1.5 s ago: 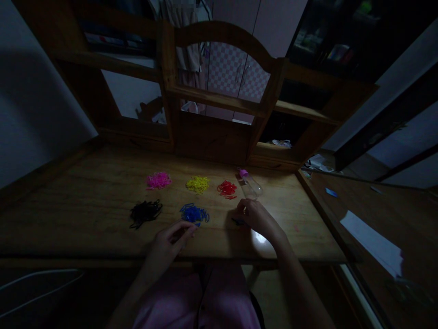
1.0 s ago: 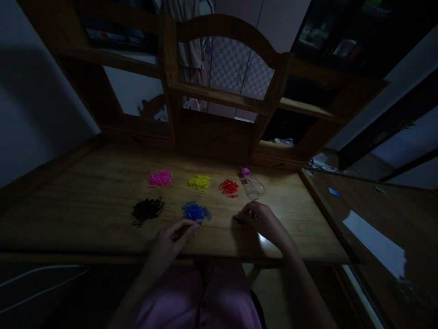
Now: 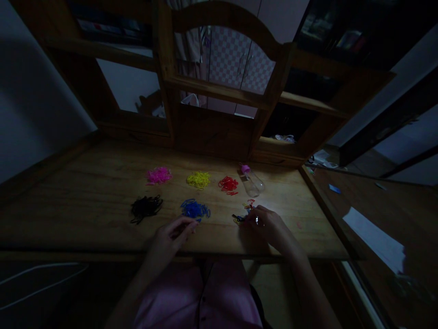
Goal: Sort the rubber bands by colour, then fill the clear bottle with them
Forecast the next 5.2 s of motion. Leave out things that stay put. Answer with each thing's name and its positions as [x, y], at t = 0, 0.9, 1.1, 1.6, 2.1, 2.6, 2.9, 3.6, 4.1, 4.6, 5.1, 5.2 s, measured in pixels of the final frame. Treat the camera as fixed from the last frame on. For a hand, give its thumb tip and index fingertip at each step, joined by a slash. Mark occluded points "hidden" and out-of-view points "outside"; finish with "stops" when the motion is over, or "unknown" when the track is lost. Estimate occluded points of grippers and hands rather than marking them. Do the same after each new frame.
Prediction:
small pinch of pink rubber bands: [250, 209] [186, 181] [162, 174] hidden hidden hidden hidden hidden hidden hidden hidden hidden
left hand: [194, 226]/[195, 227] [194, 227]/[196, 228] [193, 227]/[196, 229] [197, 229]/[199, 231] [250, 233]/[247, 234] [261, 231]/[264, 228] [253, 224]/[255, 224] [238, 222]/[234, 222] stops
right hand: [252, 221]/[248, 221] [188, 181]/[190, 181] [165, 171]/[167, 172] [265, 176]/[262, 178] [272, 223]/[272, 225] [267, 231]/[264, 232] [268, 224]/[268, 221] [259, 218]/[258, 217] [273, 214]/[271, 211] [268, 208]/[265, 208] stops

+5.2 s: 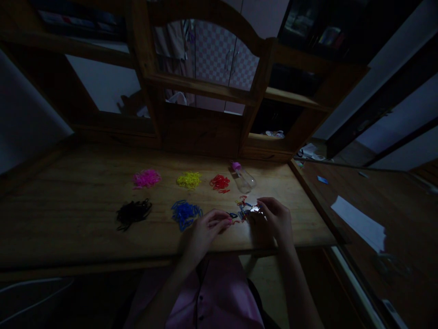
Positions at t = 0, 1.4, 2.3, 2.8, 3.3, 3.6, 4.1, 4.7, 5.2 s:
small bunch of pink rubber bands: [229, 222] hidden [228, 212] [185, 209] hidden hidden hidden hidden hidden
pink rubber band: hidden [252, 210] [252, 211] [254, 212] [249, 209] [245, 211] [234, 214] [237, 208] [220, 203]
left hand: [231, 220]/[230, 219] [241, 214]/[242, 212] [228, 209]/[232, 204] [184, 209]/[182, 204] [177, 178]/[177, 176] [238, 216]/[241, 209] [230, 220]/[231, 209] [184, 209]/[187, 205] [183, 217]/[186, 211]
right hand: [261, 203]/[259, 202] [254, 209]/[254, 208] [257, 209]/[255, 208] [259, 210]/[256, 209] [254, 208]/[252, 206] [247, 212]/[247, 210] [234, 215]/[236, 219] [240, 209]/[236, 210] [222, 202]/[219, 204]

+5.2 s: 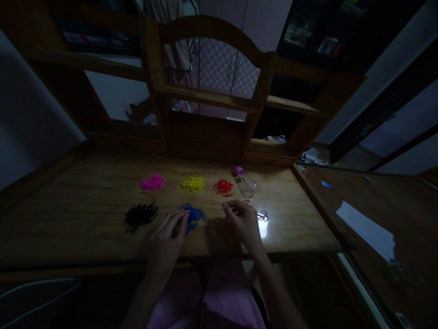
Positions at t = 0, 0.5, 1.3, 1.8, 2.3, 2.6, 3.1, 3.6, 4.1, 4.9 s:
pink rubber band: [224, 207] [174, 175] hidden hidden hidden hidden hidden hidden hidden hidden
yellow rubber band: hidden hidden hidden hidden [225, 206] [222, 208] [185, 180] hidden hidden hidden
red rubber band: hidden hidden hidden [243, 199] [235, 189] [230, 183] [210, 175] hidden hidden hidden
left hand: [188, 220]/[191, 215] [182, 221]/[183, 217] [233, 223]/[234, 223] [226, 212]/[227, 212] [223, 210]/[227, 207] [218, 212]/[223, 208] [185, 181]/[189, 178] [228, 217]/[232, 215] [236, 221]/[237, 222] [233, 218]/[238, 212]
right hand: [226, 205]/[223, 208] [176, 176]/[172, 176] [247, 215]/[240, 211] [247, 199]/[243, 199] unknown

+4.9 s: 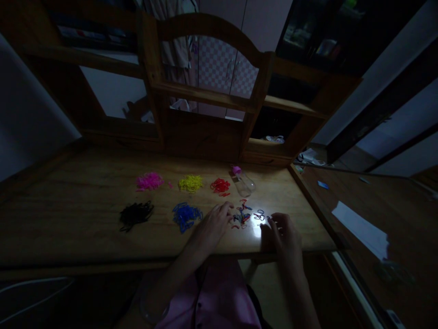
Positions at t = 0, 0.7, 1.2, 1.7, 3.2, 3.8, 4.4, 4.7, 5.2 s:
small bunch of black rubber bands: [231, 216] [232, 218] [235, 233] [240, 233] [146, 204] hidden hidden hidden hidden
small bunch of blue rubber bands: hidden hidden hidden hidden [240, 216] [240, 216] [244, 215] [246, 212] [230, 202]
left hand: [230, 217]/[234, 211] [238, 222]/[238, 221] [235, 228]/[240, 226] [236, 222]/[245, 221] [143, 202]/[154, 196] [237, 218]/[240, 218] [242, 220]/[246, 217] [242, 216]/[247, 214] [232, 202]/[234, 196]
right hand: [272, 221]/[272, 219] [270, 219]/[268, 219] [263, 221]/[261, 222] [254, 232]/[250, 230] [254, 217]/[247, 211] [266, 222]/[259, 216] [266, 223]/[260, 218] [266, 223]/[260, 218] [255, 206]/[251, 204]

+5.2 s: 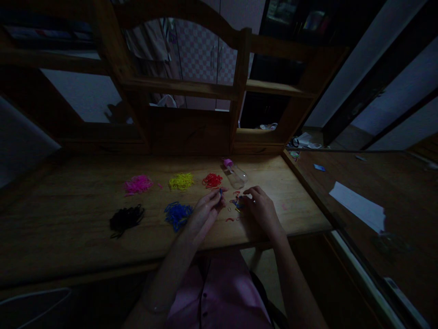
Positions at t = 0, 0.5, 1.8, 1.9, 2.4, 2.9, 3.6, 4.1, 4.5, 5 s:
small bunch of blue rubber bands: [221, 196] [220, 208] [215, 212] [215, 213] [218, 213] [221, 213] [211, 212] [219, 212] [170, 211] hidden
left hand: [222, 195]/[225, 189] [215, 199]/[227, 193] [211, 206]/[216, 197] [212, 207]/[217, 198] [214, 206]/[219, 198] [219, 205]/[225, 198] [208, 205]/[211, 200] [218, 203]/[226, 194] [160, 203]/[171, 195] [179, 201]/[187, 193]
right hand: [248, 197]/[244, 196] [261, 191]/[259, 190] [243, 207]/[242, 208] [243, 206]/[243, 208] [248, 202]/[246, 198] [244, 202]/[244, 202] [239, 203]/[238, 204] [228, 206]/[223, 207] [250, 197]/[245, 196] [260, 201]/[255, 199]

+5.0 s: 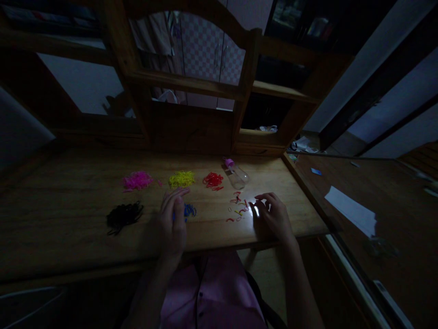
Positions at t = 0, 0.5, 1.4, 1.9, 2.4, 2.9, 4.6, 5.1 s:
small bunch of red rubber bands: [237, 197] [237, 197] [244, 193] [237, 186] [205, 176] [206, 178] hidden hidden
left hand: [181, 199]/[189, 192] [236, 203]/[235, 202] [244, 195]/[248, 193] [238, 187]/[240, 189] [206, 178]/[207, 179] [206, 179]/[207, 177] [130, 211]/[130, 202] [235, 210]/[237, 209]
right hand: [261, 202]/[256, 200] [261, 202]/[259, 202] [256, 201]/[255, 201] [250, 201]/[250, 203] [247, 200]/[248, 200] [225, 173]/[224, 175] [248, 201]/[247, 201] [261, 203]/[260, 202]

